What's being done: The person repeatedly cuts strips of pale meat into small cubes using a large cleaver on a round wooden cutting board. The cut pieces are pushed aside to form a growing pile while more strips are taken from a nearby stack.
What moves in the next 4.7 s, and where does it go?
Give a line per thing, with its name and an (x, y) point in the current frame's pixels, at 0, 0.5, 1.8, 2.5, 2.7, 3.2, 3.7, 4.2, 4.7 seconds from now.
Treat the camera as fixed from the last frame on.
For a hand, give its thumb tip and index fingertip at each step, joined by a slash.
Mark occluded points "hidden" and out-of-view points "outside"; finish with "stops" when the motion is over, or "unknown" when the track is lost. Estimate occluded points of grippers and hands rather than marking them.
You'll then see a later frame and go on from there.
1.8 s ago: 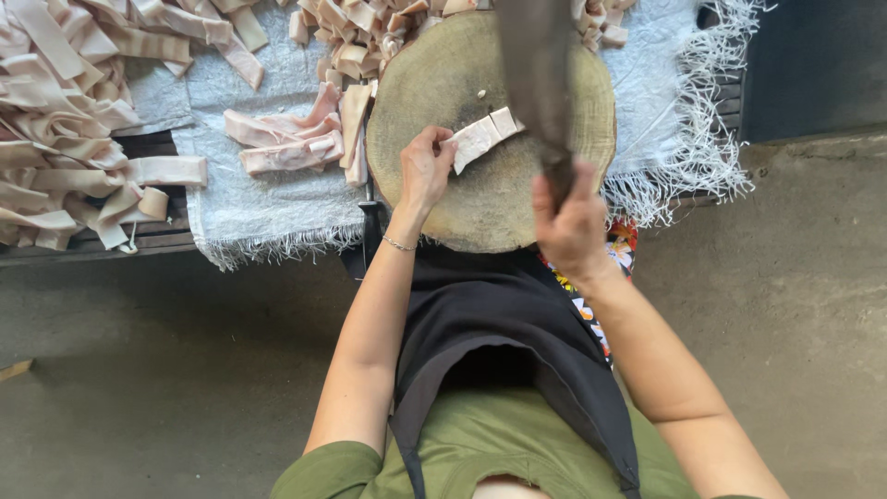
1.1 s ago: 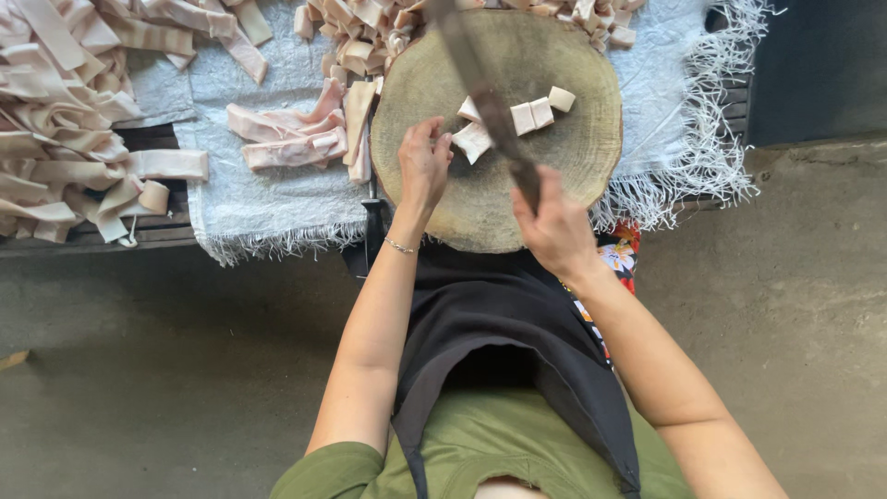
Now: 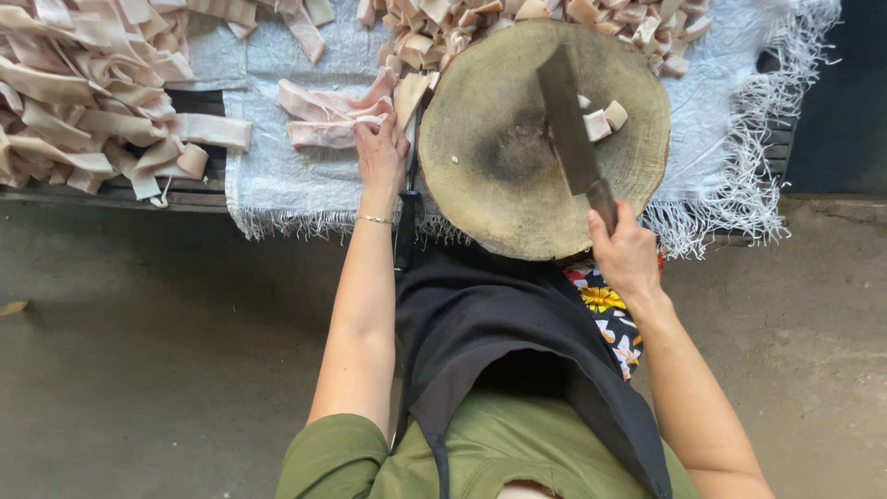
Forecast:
large cleaver: (571, 132) (607, 126) (548, 122) (537, 137) (575, 100) (528, 126) (513, 144) (580, 136) (577, 130)
pale meat strip: (409, 100) (440, 108) (524, 154) (516, 163) (520, 156) (511, 155) hidden hidden hidden
pale meat strip: hidden hidden (414, 126) (414, 126) (414, 126) (414, 126) (414, 126) (396, 128) (519, 156)
pile of pale meat cubes: (601, 121) (632, 116) (601, 119) (601, 119) (601, 119) (601, 119) (601, 119) (612, 116) (648, 122)
left hand: (401, 139)/(392, 118) (432, 126)/(437, 131) (494, 156)/(489, 150) (498, 153)/(494, 147) (502, 155)/(499, 151) (499, 157)/(498, 153) (391, 155)/(378, 152) (389, 136)/(388, 138) (481, 161)/(474, 153)
right hand: (590, 215)/(607, 206) (604, 208)/(625, 201) (570, 209)/(592, 197) (561, 214)/(580, 201) (589, 201)/(606, 187) (553, 218)/(568, 205) (551, 232)/(564, 215) (592, 215)/(611, 205) (592, 215)/(606, 208)

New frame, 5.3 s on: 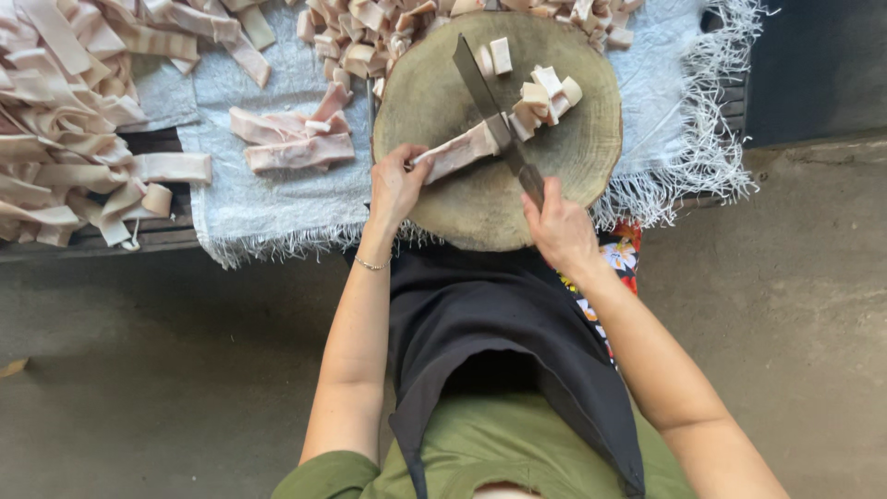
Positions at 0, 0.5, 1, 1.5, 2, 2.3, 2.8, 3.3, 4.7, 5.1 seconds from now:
large cleaver: (493, 111) (552, 67) (523, 107) (493, 111) (552, 70) (496, 111) (485, 107) (588, 65) (474, 91) (466, 106)
left hand: (429, 156)/(424, 148) (429, 158)/(425, 147) (429, 163)/(425, 153) (430, 164)/(426, 153) (436, 155)/(430, 148) (434, 155)/(428, 150) (446, 150)/(439, 145) (454, 146)/(448, 141) (436, 141)/(428, 131) (461, 152)/(454, 143)
right hand: (523, 189)/(545, 174) (565, 173)/(593, 147) (546, 183)/(553, 177) (528, 192)/(549, 174) (550, 182)/(575, 161) (534, 192)/(549, 179) (522, 193)/(543, 178) (562, 177)/(586, 162) (510, 202)/(532, 181) (508, 186)/(522, 177)

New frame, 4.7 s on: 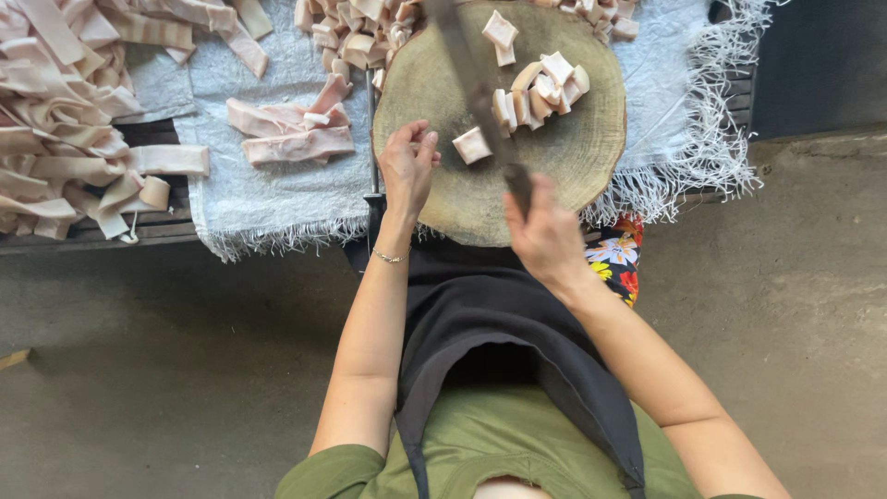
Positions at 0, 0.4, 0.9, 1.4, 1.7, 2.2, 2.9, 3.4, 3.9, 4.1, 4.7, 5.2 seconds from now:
large cleaver: (474, 86) (467, 101) (454, 147) (543, 105) (547, 101) (536, 98) (532, 86) (503, 100) (490, 107) (510, 94) (517, 100) (490, 105)
long pink meat strip: (280, 118) (280, 118) (277, 118) (304, 94) (321, 69) (459, 160) (454, 155) (445, 155) (454, 153) (452, 158) (447, 161) (467, 150)
pile of pale meat cubes: (546, 90) (546, 90) (546, 90) (571, 69) (582, 69) (569, 80) stops
left hand: (435, 136)/(427, 125) (461, 147)/(454, 138) (305, 122)/(300, 108) (313, 96)/(314, 101) (316, 57)/(298, 32) (407, 170)/(394, 167) (409, 179)/(404, 163) (403, 176)/(400, 161) (414, 177)/(413, 161) (418, 175)/(417, 157) (423, 171)/(422, 153) (443, 163)/(438, 153)
right hand: (510, 200)/(532, 179) (508, 183)/(522, 174) (511, 224)/(524, 207) (568, 192)/(584, 179) (567, 189)/(583, 180) (561, 186)/(576, 173) (566, 185)/(583, 166) (539, 180)/(557, 169) (524, 190)/(545, 176) (540, 179)/(557, 164) (548, 177)/(564, 167) (525, 187)/(544, 175)

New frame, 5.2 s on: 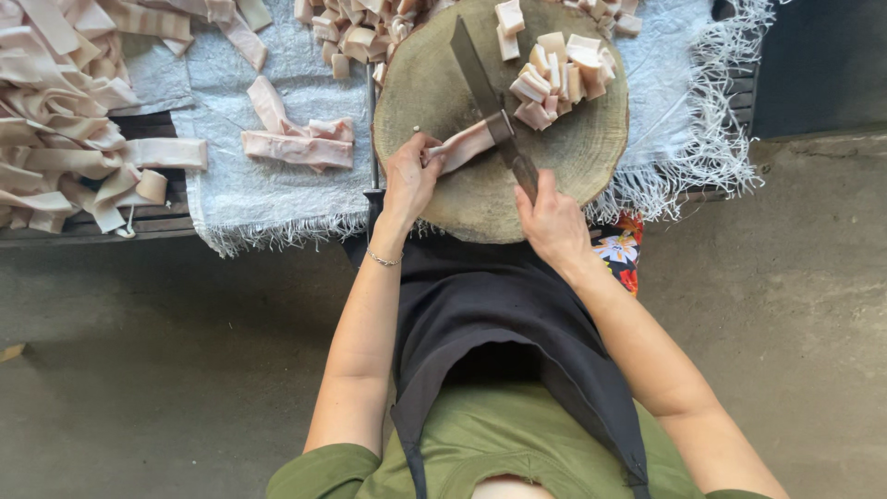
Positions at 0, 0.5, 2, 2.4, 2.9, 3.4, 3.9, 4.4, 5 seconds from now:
large cleaver: (489, 100) (524, 69) (466, 109) (485, 98) (527, 117) (536, 105) (539, 104) (531, 97) (512, 89)
long pink meat strip: (297, 148) (297, 148) (297, 148) (297, 148) (287, 156) (261, 103) (352, 68) (466, 156) (449, 168)
pink meat strip: (270, 107) (270, 107) (270, 107) (270, 107) (270, 107) (321, 133) (346, 147) stops
curled pink meat strip: (330, 129) (330, 129) (330, 129) (331, 139) (332, 152) (333, 166) (326, 155) (319, 144) (319, 144)
left hand: (441, 158)/(436, 148) (447, 153)/(443, 143) (442, 146)/(438, 145) (332, 146)/(327, 125) (333, 141)/(333, 133) (246, 86)/(234, 74) (331, 44)/(325, 24) (412, 172)/(400, 173) (409, 176)/(406, 172)
right hand: (523, 183)/(542, 170) (533, 177)/(555, 161) (506, 194)/(522, 181) (529, 204)/(540, 188) (558, 201)/(572, 189) (561, 192)/(578, 181) (563, 192)/(579, 182) (558, 187)/(574, 173) (546, 176)/(562, 164)

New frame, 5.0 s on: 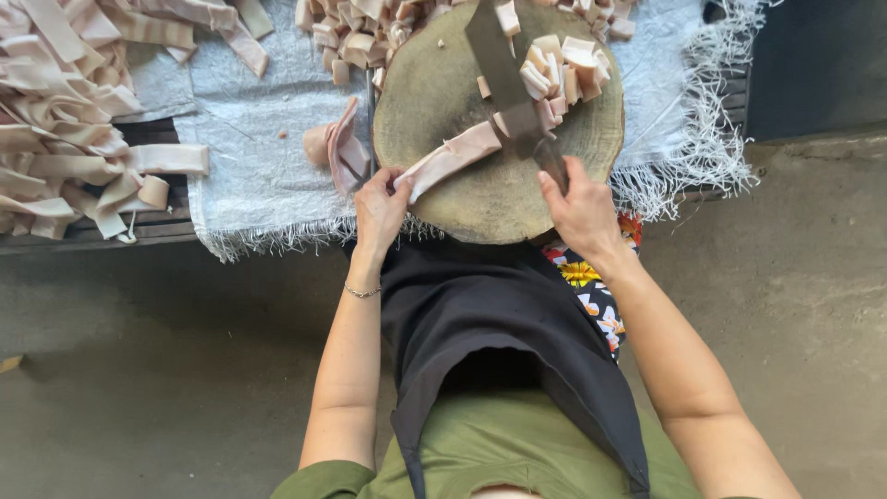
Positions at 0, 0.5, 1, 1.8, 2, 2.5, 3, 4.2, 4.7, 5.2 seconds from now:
large cleaver: (509, 86) (484, 101) (472, 114) (486, 104) (506, 92) (486, 104) (474, 112) (526, 81) (507, 122) (523, 104)
long pink meat strip: (446, 161) (446, 154) (449, 156) (462, 143) (461, 147) (462, 142) (469, 145) hidden hidden hidden
pink meat strip: (345, 147) (345, 147) (345, 147) (345, 147) (345, 147) (345, 147) (345, 147) (345, 147) (341, 141) (418, 114)
pile of pale meat cubes: (565, 75) (565, 75) (565, 75) (565, 75) (565, 75) (565, 75) (565, 75) (565, 75) (543, 82) (562, 79)
left hand: (408, 173)/(405, 169) (410, 172)/(407, 166) (417, 170)/(413, 163) (437, 148)/(432, 143) (438, 147)/(434, 141) (449, 145)/(443, 140) (452, 145)/(449, 137) (423, 84)/(423, 60) (335, 158)/(327, 155) (393, 133)/(401, 132)
right hand: (542, 171)/(559, 159) (521, 183)/(539, 170) (511, 191)/(531, 175) (522, 180)/(542, 161) (537, 174)/(555, 157) (522, 186)/(540, 171) (512, 191)/(533, 173) (550, 198)/(560, 185) (543, 200)/(558, 187) (549, 186)/(566, 176)

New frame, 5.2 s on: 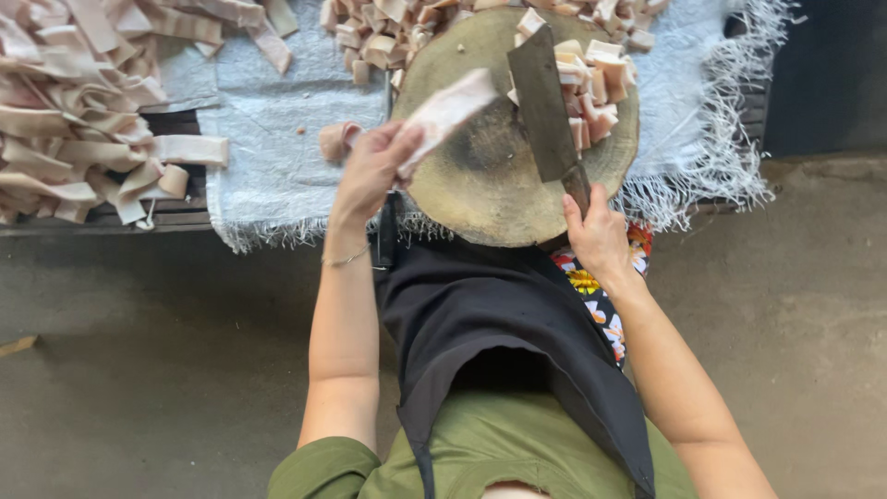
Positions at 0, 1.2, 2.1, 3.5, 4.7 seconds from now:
large cleaver: (546, 114) (573, 83) (520, 102) (523, 91) (485, 137)
pink meat strip: (443, 116) (481, 161) (482, 151) (484, 152) (476, 161)
left hand: (417, 133)/(425, 133) (445, 171)/(444, 166) (463, 166)/(455, 155) (454, 161)/(451, 152) (450, 163)/(456, 153)
right hand: (566, 196)/(584, 187) (560, 187)/(584, 172) (551, 200)/(568, 184) (539, 190)/(561, 172) (521, 216)/(542, 203)

